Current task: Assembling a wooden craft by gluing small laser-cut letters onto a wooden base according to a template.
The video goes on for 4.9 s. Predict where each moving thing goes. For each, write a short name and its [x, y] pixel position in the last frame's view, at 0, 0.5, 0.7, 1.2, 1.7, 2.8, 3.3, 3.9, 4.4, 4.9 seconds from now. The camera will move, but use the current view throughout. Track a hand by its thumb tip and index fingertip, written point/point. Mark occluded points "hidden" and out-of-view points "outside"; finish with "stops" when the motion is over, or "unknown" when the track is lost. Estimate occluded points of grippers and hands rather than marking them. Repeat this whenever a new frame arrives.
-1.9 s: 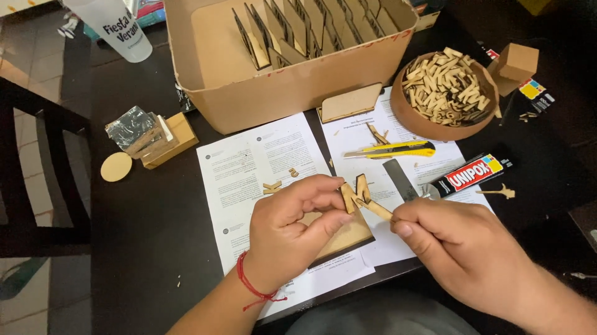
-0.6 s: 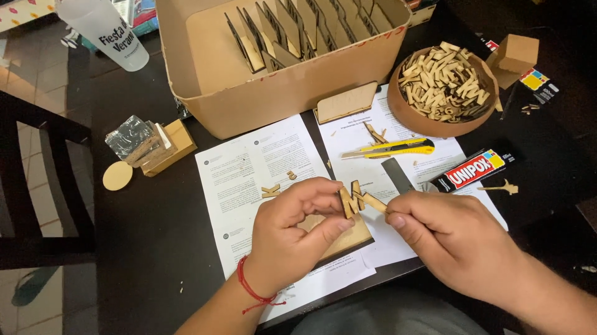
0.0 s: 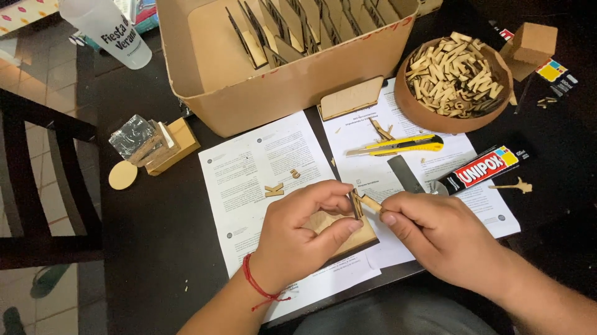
wooden letter M: [356, 205] [347, 192] [347, 192] [347, 198] [355, 204] [352, 208] [361, 219] [359, 216] [334, 208] [343, 213]
thin wooden applicator stick: [373, 206] [390, 199] [386, 207] [373, 213] [380, 221] [389, 221] [397, 220] [398, 219] [381, 224] [377, 200]
left hand: [357, 223]/[350, 192] [344, 212]/[335, 182] [340, 212]/[333, 181] [343, 216]/[332, 187] [345, 219]/[341, 192] [345, 223]/[339, 192] [352, 237]/[351, 203] [347, 233]/[348, 198] [319, 218]/[328, 185] [326, 220]/[336, 189]
right hand: [386, 220]/[389, 226] [409, 218]/[409, 221] [408, 226]/[403, 225] [390, 231]/[395, 239] [403, 235]/[400, 237] [414, 239]/[407, 229] [418, 236]/[413, 228] [418, 228]/[407, 229] [399, 236]/[392, 238] [400, 215]/[397, 207]

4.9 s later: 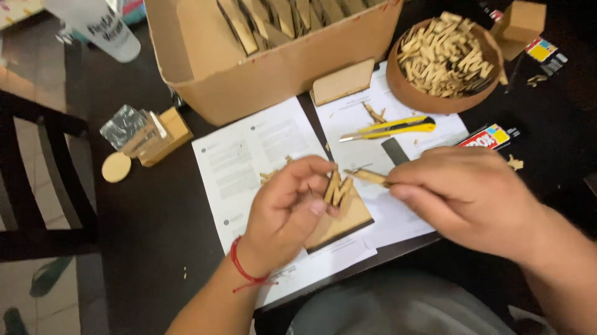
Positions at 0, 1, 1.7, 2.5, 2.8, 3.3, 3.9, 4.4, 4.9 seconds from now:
wooden letter M: [338, 190] [333, 207] [340, 203] [331, 201] [333, 203] [332, 202] [328, 201] stops
thin wooden applicator stick: [372, 178] [391, 192] [393, 194] [365, 202] [362, 211] [365, 212] [387, 206] hidden hidden
left hand: [321, 199]/[331, 168] [332, 203]/[323, 202] [340, 202]/[326, 198] [308, 190]/[300, 209] [310, 194]/[299, 213] [304, 192]/[297, 212] [288, 189]/[290, 194] [303, 172]/[271, 187] [319, 200]/[302, 202]
right hand: [395, 191]/[391, 184] [402, 204]/[399, 208] [405, 206]/[400, 208] [372, 204]/[363, 201] [370, 210]/[359, 206] [371, 210]/[363, 207] [383, 204]/[382, 205] [391, 223]/[410, 232] [377, 191]/[361, 211]

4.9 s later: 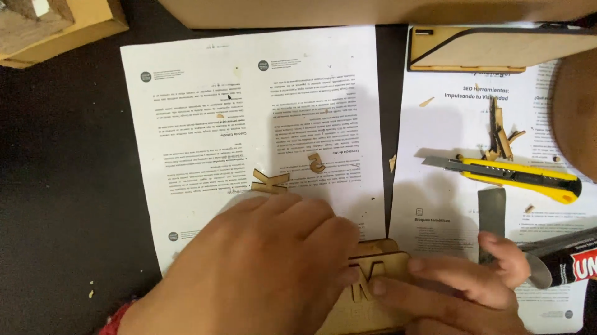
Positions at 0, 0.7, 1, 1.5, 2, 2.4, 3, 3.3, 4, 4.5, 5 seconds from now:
wooden letter M: [367, 280] [367, 277] [367, 277] [370, 280] [375, 285] [378, 286] [387, 282] [377, 287] [379, 281] [372, 287] [372, 287]
left hand: [353, 267]/[324, 263] [350, 283]/[334, 266] [354, 292]/[338, 265] [352, 254]/[332, 253] [323, 242]/[346, 248] [352, 251]/[344, 274] [312, 260]/[330, 274] [343, 289]/[339, 305] outside [363, 296]/[395, 310] [351, 302]/[377, 291]
right hand: [451, 281]/[411, 306] [400, 255]/[374, 293] [396, 267]/[374, 287] [456, 284]/[405, 320] [450, 292]/[424, 298] outside/[444, 334] outside/[475, 334] outside outside/[475, 331] [480, 329]/[463, 324] outside/[470, 330]

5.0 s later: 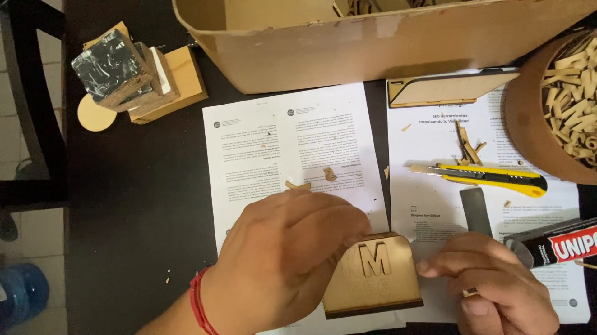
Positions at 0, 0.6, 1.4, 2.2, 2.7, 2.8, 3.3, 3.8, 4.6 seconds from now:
thin wooden applicator stick: [470, 292] [473, 285] [453, 289] [445, 287] [436, 287] stops
left hand: [346, 233]/[362, 229] [362, 250]/[362, 237] [337, 227]/[332, 226] [325, 239]/[321, 243] [336, 232]/[343, 231] [330, 231]/[340, 233] [336, 243]/[328, 247] [336, 238]/[330, 240] [338, 240]/[343, 240]
right hand: [473, 293]/[456, 295] [475, 292]/[461, 283] [464, 297]/[456, 291] [460, 294]/[449, 292] [450, 297]/[438, 289] [448, 296]/[437, 289] [446, 298]/[434, 285] stops

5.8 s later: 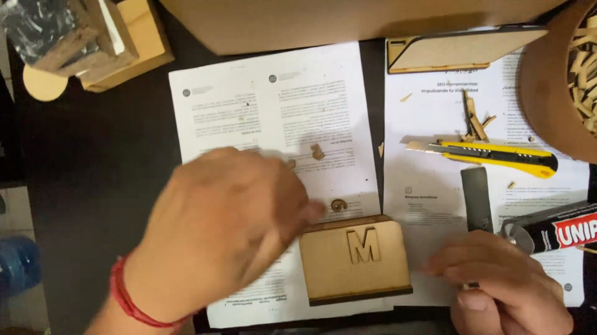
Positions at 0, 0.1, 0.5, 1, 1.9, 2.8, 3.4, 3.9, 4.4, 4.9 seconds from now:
thin wooden applicator stick: [470, 286] [465, 289] [460, 297] outside [511, 283] [501, 263] [514, 267] outside [529, 278] [515, 324]
wooden letter K: [290, 165] [290, 165] [290, 165] [289, 177] [293, 197] [293, 197] [293, 197] [293, 197] [282, 199] [377, 310]
left hand: [325, 202]/[278, 223] [287, 187]/[262, 199] [290, 196]/[273, 164] [264, 185]/[286, 186] [584, 274]/[550, 279] [569, 255]/[564, 251] [592, 258]/[569, 257] [319, 235]/[328, 233] [279, 215]/[289, 177] [356, 314]/[391, 264]
right hand: [469, 284]/[456, 271] [465, 291]/[449, 275] [457, 306]/[449, 283] outside [529, 309]/[517, 306] [515, 289]/[507, 289] [527, 293]/[522, 288] outside [542, 311]/[532, 295] outside/[504, 331]

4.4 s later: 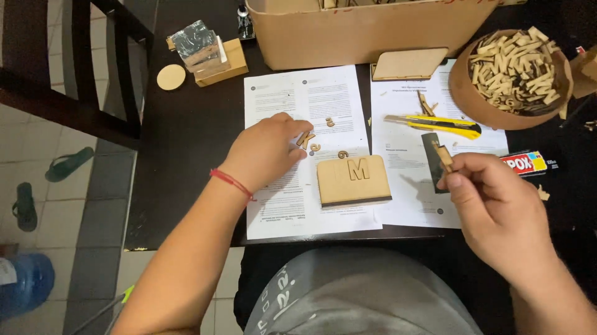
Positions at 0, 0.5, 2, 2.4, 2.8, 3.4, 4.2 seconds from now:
thin wooden applicator stick: [445, 159] [428, 159] [386, 141] [389, 140] [388, 144] [381, 144] [379, 157]
wooden letter K: [304, 140] [351, 116] [353, 133] [352, 135] [352, 136] [350, 137] [357, 135]
left hand: [301, 151]/[308, 132] [343, 126]/[358, 107] [339, 142]/[364, 116] [338, 143]/[363, 116] [338, 144]/[363, 116] [332, 145]/[363, 120] [345, 148]/[364, 120]
right hand: [455, 176]/[450, 172] [442, 177]/[426, 171] [408, 153]/[399, 146] [421, 154]/[403, 147] [420, 162]/[403, 147] [397, 153]/[382, 153] [403, 167]/[392, 159]

